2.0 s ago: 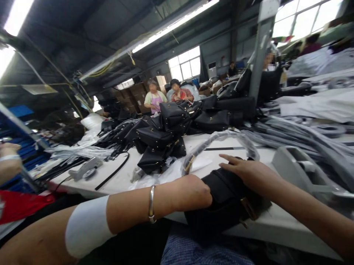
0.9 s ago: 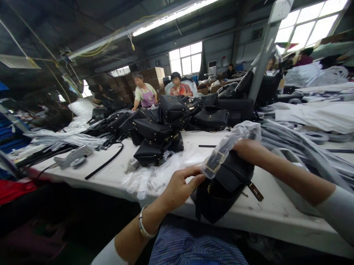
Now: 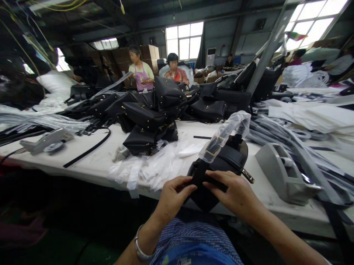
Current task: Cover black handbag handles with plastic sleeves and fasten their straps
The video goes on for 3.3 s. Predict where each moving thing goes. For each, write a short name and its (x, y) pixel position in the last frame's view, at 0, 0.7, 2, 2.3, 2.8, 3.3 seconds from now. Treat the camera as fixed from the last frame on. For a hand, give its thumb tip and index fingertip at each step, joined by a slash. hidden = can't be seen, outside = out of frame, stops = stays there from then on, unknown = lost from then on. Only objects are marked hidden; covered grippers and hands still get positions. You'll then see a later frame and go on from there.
black handbag with plastic-wrapped handle: (218, 175) (218, 175) (217, 173) (217, 173) (215, 173) (213, 181)
left hand: (197, 186)/(197, 180) (197, 181)/(198, 177) (200, 180)/(199, 176) (199, 178)/(198, 173) (192, 199)/(192, 196) (220, 144)/(226, 151)
right hand: (208, 182)/(202, 173) (203, 177)/(203, 170) (206, 180)/(203, 175) (205, 178)/(204, 174) (212, 208)/(207, 204) (239, 142)/(227, 134)

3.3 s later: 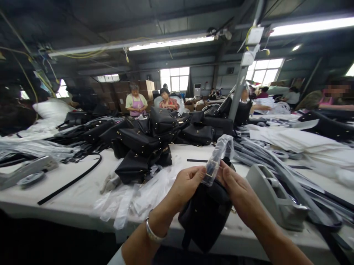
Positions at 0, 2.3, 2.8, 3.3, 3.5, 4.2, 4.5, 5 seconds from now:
black handbag with plastic-wrapped handle: (207, 208) (209, 200) (209, 200) (209, 200) (208, 203) (206, 198) (203, 197) (203, 197)
small clear plastic sleeve: hidden hidden (165, 181) (174, 242) (172, 253) outside (162, 264) (160, 264)
left hand: (208, 169)/(215, 175) (168, 161)/(166, 163) (168, 179)/(165, 179) (178, 225)/(179, 227) (176, 228)/(175, 237) (172, 254)/(169, 252) (164, 261)/(164, 258) (165, 262)/(165, 257)

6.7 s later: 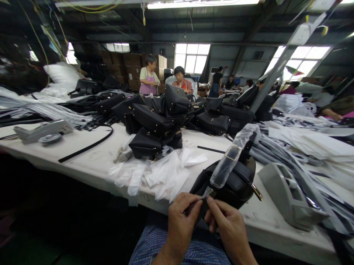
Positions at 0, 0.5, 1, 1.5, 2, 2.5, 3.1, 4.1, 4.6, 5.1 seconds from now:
black handbag with plastic-wrapped handle: (226, 183) (225, 184) (228, 185) (232, 184) (230, 187) (231, 188) (228, 190) (226, 185) stops
small clear plastic sleeve: (204, 199) (205, 199) (202, 209) (207, 204) (204, 203) (205, 204) (204, 207) (204, 210) (206, 213) (209, 215)
left hand: (200, 201)/(203, 201) (205, 215)/(208, 205) (187, 230)/(192, 226) (211, 210)/(212, 213) (210, 209)/(202, 205) (212, 211)/(203, 206) (207, 212)/(201, 204) (203, 213)/(206, 215) (208, 216)/(210, 232) (207, 216)/(208, 230)
right hand: (206, 196)/(207, 219) (205, 199)/(205, 219) (208, 198)/(208, 224) (210, 199)/(211, 227) (319, 196)/(315, 199) (347, 202)/(332, 201) (304, 232)/(308, 233) (209, 213)/(203, 215) (209, 215)/(201, 211) (209, 227)/(199, 212)

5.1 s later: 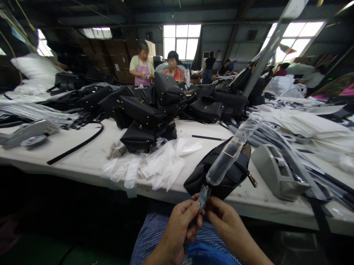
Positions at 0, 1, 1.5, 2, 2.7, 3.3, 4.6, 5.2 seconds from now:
black handbag with plastic-wrapped handle: (220, 171) (227, 177) (232, 155) (228, 166) (233, 163) (233, 165) (227, 162) (228, 162)
small clear plastic sleeve: (203, 199) (215, 203) hidden hidden hidden hidden hidden hidden
small clear plastic sleeve: hidden hidden hidden hidden (176, 166) (187, 188) (184, 208) (183, 206)
left hand: (200, 199)/(203, 212) (212, 203)/(214, 218) (204, 179)/(195, 162) (216, 195)/(217, 197) (179, 165)/(178, 162) (199, 175)/(193, 169) (185, 206)/(180, 201) (186, 204)/(179, 199)
right hand: (204, 209)/(194, 197) (271, 91)/(246, 106) (287, 68)/(269, 98) (248, 182)/(243, 184) (215, 191)/(218, 207) (212, 192)/(204, 187) (211, 180)/(208, 177) (211, 181)/(208, 178)

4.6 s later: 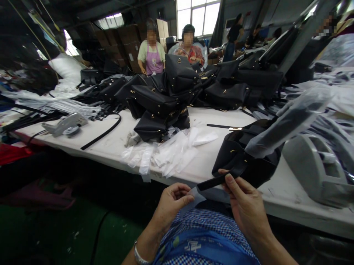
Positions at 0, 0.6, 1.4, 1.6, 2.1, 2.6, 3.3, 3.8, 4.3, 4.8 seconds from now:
black handbag with plastic-wrapped handle: (248, 156) (249, 156) (248, 157) (251, 156) (251, 153) (247, 156) (249, 155) (251, 162) stops
small clear plastic sleeve: (194, 199) (193, 197) (214, 193) (223, 186) (225, 180) (232, 173) (228, 182) stops
left hand: (195, 197)/(190, 191) (196, 196)/(190, 189) (221, 182)/(216, 177) (232, 173)/(226, 170) (228, 168)/(225, 163) (225, 179)/(230, 177) (221, 182)/(227, 180) (234, 185)/(225, 181) stops
right hand: (226, 175)/(222, 171) (225, 176)/(223, 172) (231, 180)/(224, 183) (238, 180)/(232, 180) (232, 171)/(231, 180) (232, 171)/(231, 181) (235, 175)/(231, 188) (310, 173)/(299, 171) outside (336, 208)/(330, 209)

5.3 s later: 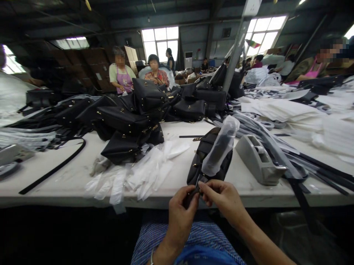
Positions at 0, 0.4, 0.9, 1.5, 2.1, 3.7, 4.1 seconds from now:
small clear plastic sleeve: (196, 190) (199, 189) (202, 191) (202, 191) (203, 180) hidden hidden
left hand: (198, 194)/(198, 188) (197, 189)/(199, 199) stops
right hand: (198, 182)/(201, 195) (202, 190)/(198, 192) (201, 188)/(194, 186) (199, 207)/(195, 196) (213, 174)/(212, 170) unknown

